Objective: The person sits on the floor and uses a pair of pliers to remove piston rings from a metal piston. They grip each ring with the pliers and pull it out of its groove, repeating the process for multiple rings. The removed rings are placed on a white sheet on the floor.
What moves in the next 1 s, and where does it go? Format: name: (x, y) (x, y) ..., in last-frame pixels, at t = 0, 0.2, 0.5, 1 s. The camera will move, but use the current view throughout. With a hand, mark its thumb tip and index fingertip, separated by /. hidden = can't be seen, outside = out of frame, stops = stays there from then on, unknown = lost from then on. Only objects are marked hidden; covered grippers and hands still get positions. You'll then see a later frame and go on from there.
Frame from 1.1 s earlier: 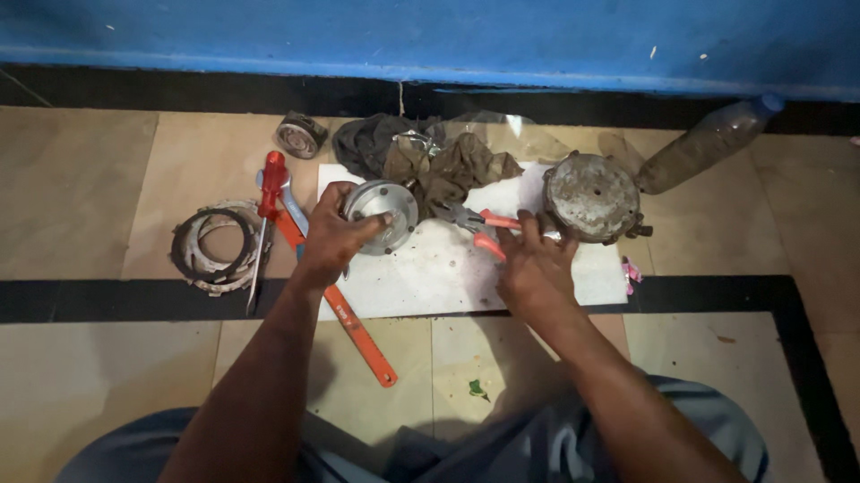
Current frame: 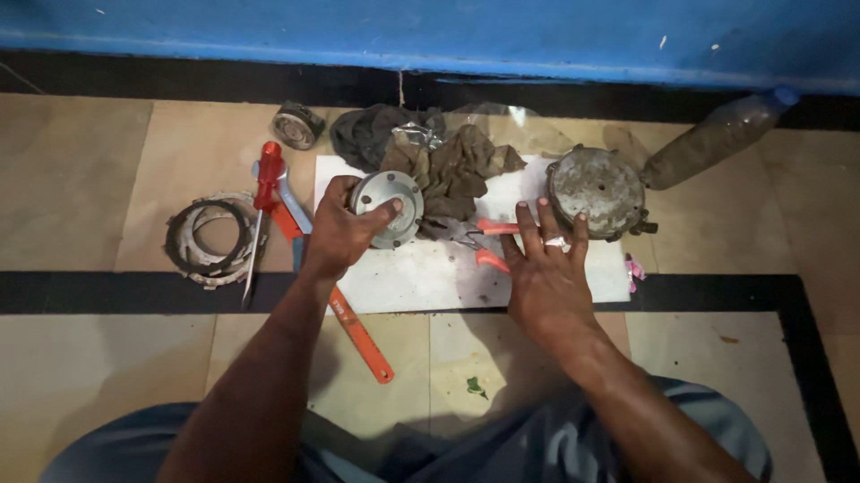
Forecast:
red-handled pliers: (484, 239) (478, 240) (472, 263) (481, 238)
right hand: (524, 279)/(509, 234) (518, 276)/(503, 230) (500, 301)/(481, 273) (524, 287)/(505, 243)

